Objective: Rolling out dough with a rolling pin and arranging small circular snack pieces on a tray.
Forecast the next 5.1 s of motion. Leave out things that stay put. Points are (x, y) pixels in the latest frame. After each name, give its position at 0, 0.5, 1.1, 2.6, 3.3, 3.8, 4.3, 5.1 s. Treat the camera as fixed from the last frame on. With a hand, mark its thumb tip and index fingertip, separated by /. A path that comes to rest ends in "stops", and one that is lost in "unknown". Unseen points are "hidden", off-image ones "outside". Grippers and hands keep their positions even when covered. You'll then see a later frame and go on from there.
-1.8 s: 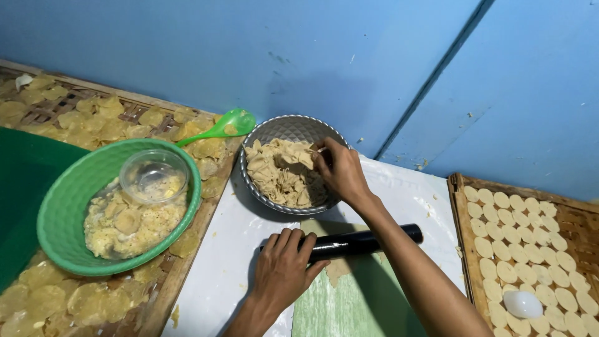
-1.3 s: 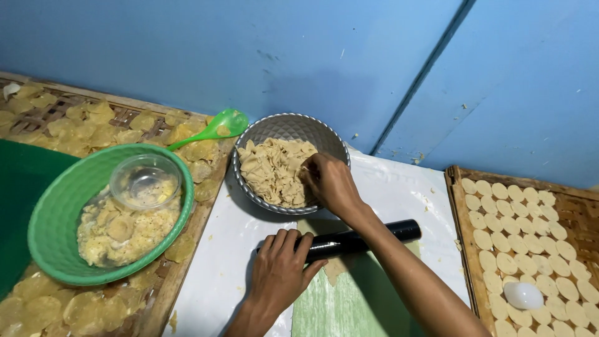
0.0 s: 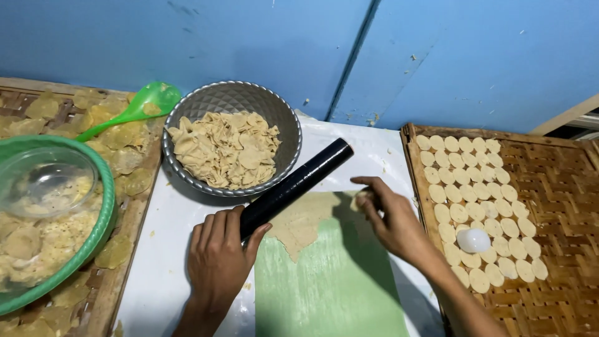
black rolling pin: (279, 198) (280, 207) (283, 208) (327, 253) (325, 266) (331, 275) (329, 285) (326, 264)
small dough scrap: (359, 199) (326, 220) (328, 224) hidden hidden hidden hidden hidden
left hand: (271, 226)/(241, 211) (273, 230)/(243, 216) (273, 233)/(245, 217) (315, 245)/(300, 207) (307, 275)/(295, 234) (312, 295)/(297, 252) (294, 308)/(296, 270) (309, 235)/(295, 206)
right hand: (363, 201)/(353, 186) (328, 226)/(324, 215) (336, 232)/(329, 220) (360, 223)/(363, 187) (360, 251)/(358, 217) (369, 274)/(365, 238) (367, 295)/(372, 253) (362, 256)/(365, 223)

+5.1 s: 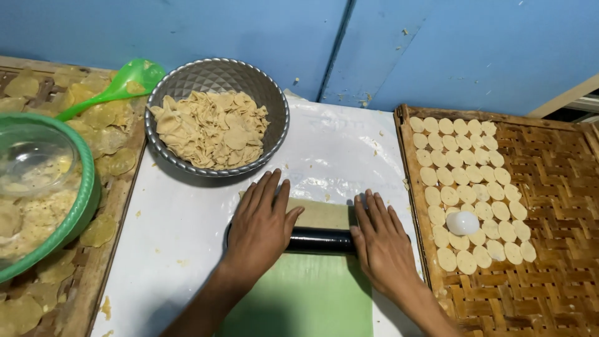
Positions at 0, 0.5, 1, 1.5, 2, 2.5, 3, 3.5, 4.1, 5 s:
black rolling pin: (316, 241) (326, 234) (311, 250) (321, 266) (319, 261) (334, 243) (336, 226) (336, 227) (336, 239) (333, 250)
small dough scrap: hidden hidden (271, 122) (345, 208) (342, 238) hidden hidden hidden hidden hidden
left hand: (300, 212)/(287, 184) (278, 217)/(279, 208) (320, 253)/(298, 220) (304, 286)/(298, 244) (302, 282)/(298, 242) (317, 259)/(311, 232) (330, 215)/(325, 175) (331, 223)/(320, 184) (333, 242)/(318, 201) (328, 274)/(316, 229)
right hand: (353, 233)/(357, 201) (244, 147)/(239, 126) (272, 126)/(266, 115) (347, 208)/(342, 203) (341, 236)/(344, 236) (358, 227)/(358, 231) (362, 200)/(368, 169) (361, 216)/(370, 184) (361, 239)/(372, 204) (358, 271)/(366, 233)

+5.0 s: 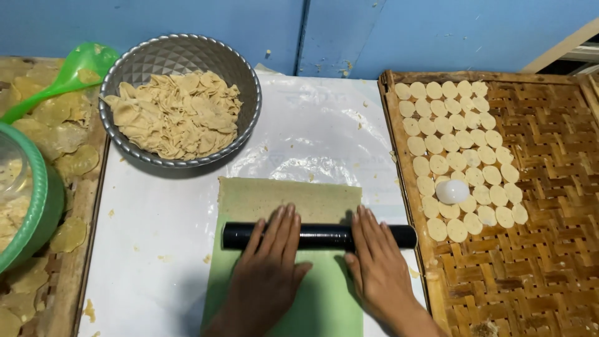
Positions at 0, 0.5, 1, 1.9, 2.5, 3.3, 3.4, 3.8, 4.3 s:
black rolling pin: (319, 236) (319, 248) (312, 245) (316, 245) (317, 258) (319, 260) (319, 262) (322, 263) (313, 229)
small dough scrap: hidden hidden (220, 128) (250, 117) (315, 214) (313, 232) (313, 233) (315, 234) hidden
left hand: (314, 261)/(299, 216) (326, 294)/(300, 241) (321, 266)/(301, 230) (321, 267)/(303, 230) (320, 273)/(310, 249) (322, 274)/(311, 249) (322, 275)/(312, 250) (324, 276)/(312, 247) (314, 244)/(312, 216)
right hand: (347, 254)/(353, 214) (341, 273)/(347, 224) (213, 121)/(217, 114) (245, 114)/(242, 104) (321, 217)/(314, 206) (313, 226)/(316, 219) (315, 227)/(314, 222) (320, 236)/(314, 225) (343, 213)/(347, 210)

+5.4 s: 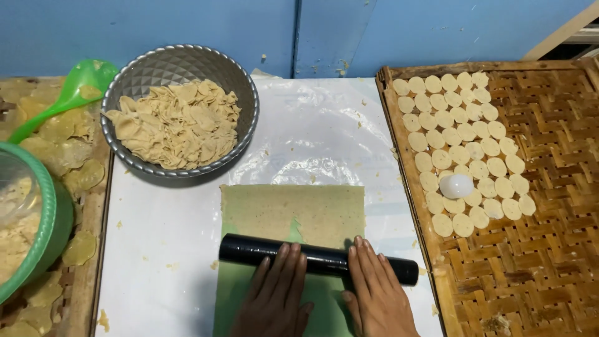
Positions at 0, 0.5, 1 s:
black rolling pin: (318, 260) (319, 248) (312, 295)
left hand: (316, 298)/(306, 252) (326, 287)/(306, 232) (306, 307)/(298, 275)
right hand: (346, 285)/(351, 244) (341, 267)/(352, 224) (341, 321)/(339, 305)

